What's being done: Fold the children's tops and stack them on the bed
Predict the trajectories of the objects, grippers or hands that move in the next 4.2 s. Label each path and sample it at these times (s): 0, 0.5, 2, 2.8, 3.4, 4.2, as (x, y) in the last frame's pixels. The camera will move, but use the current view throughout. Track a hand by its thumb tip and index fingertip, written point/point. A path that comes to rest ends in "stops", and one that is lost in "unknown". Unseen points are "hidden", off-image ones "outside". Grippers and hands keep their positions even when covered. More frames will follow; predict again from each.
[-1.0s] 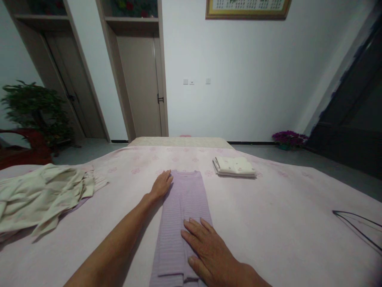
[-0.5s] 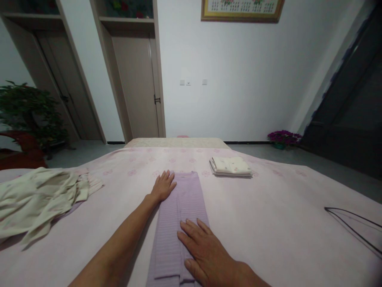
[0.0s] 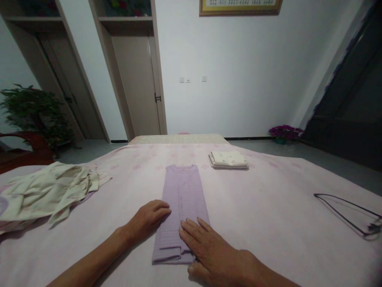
left hand: (165, 215)/(172, 212) (158, 228)/(169, 224) (165, 206)/(165, 201) (165, 229)/(171, 201) (154, 221)/(168, 204) (159, 225)/(167, 212)
right hand: (192, 271)/(179, 233) (209, 230)/(199, 227) (198, 195)/(194, 194) (192, 212)/(190, 193) (212, 220)/(193, 203) (200, 225)/(193, 205)

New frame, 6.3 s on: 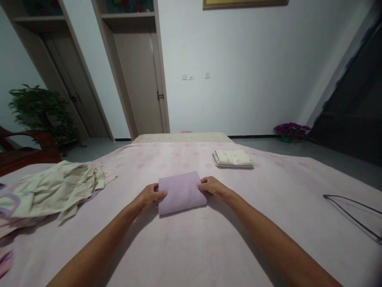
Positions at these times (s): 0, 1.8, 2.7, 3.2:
lavender ribbed top: (181, 193) (184, 202) (182, 200) (187, 192)
left hand: (168, 192)/(166, 190) (164, 198)/(161, 198) (163, 211)/(171, 204) (178, 180)/(181, 178)

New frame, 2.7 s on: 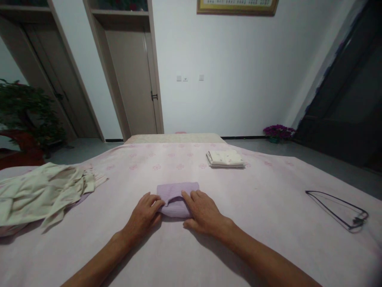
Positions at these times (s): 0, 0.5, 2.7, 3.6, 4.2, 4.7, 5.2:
lavender ribbed top: (177, 199) (183, 190) (230, 151) (232, 152) (232, 151) (228, 153) (228, 153)
left hand: (157, 211)/(166, 204) (172, 180)/(176, 177) (172, 192)/(176, 188) stops
right hand: (186, 224)/(183, 196) (180, 199)/(177, 188) (223, 155)/(220, 156) (219, 153)/(220, 149) (218, 153)/(220, 148) (218, 158)/(219, 151) (206, 187)/(204, 178)

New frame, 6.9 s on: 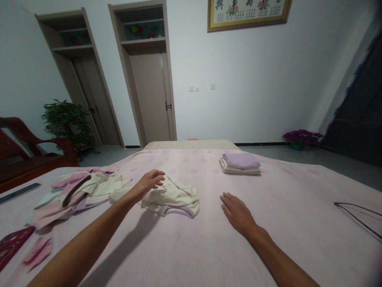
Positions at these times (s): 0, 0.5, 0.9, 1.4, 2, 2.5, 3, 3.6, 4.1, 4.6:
cream patterned top with purple collar: (171, 197) (168, 195) (199, 220) (200, 221) (201, 221) (201, 221) (203, 221) (203, 215) (196, 205) (214, 227)
left hand: (164, 177)/(164, 176) (166, 203)/(167, 200) (194, 205)/(196, 204) (188, 214)/(193, 213) (187, 215)/(192, 214) (187, 215)/(192, 213) (188, 216)/(192, 215) (210, 249)/(215, 245) (190, 195)/(193, 198) (212, 205)/(217, 210)
right hand: (224, 206)/(221, 198) (224, 206)/(221, 199) (225, 206)/(220, 199) (227, 203)/(221, 200) (225, 204)/(221, 201) (226, 204)/(221, 202) (229, 201)/(227, 206) (236, 196)/(235, 200) (237, 190)/(227, 187) (225, 207)/(220, 190)

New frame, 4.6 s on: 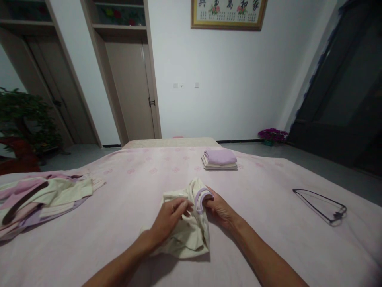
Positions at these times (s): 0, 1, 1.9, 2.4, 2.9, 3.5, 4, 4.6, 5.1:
cream patterned top with purple collar: (188, 225) (174, 223) (177, 189) (178, 206) (179, 222) (178, 219) stops
left hand: (188, 202)/(194, 207) (166, 180)/(164, 183) (135, 179)/(132, 179) unknown
right hand: (202, 203)/(198, 187) (192, 219)/(186, 213) (214, 174)/(211, 172) unknown

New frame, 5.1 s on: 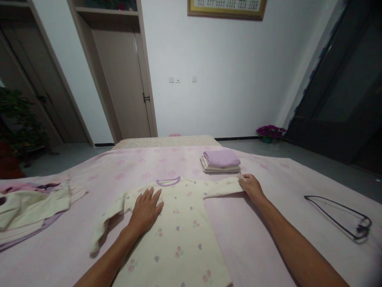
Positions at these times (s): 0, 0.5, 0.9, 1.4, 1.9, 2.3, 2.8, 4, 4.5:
left hand: (160, 203)/(160, 192) (160, 203)/(160, 192) (160, 204)/(159, 192) (160, 203)/(159, 192) (129, 185)/(135, 179) (120, 206)/(119, 206) (93, 203)/(94, 198) (118, 216)/(124, 211) (92, 221)/(96, 221)

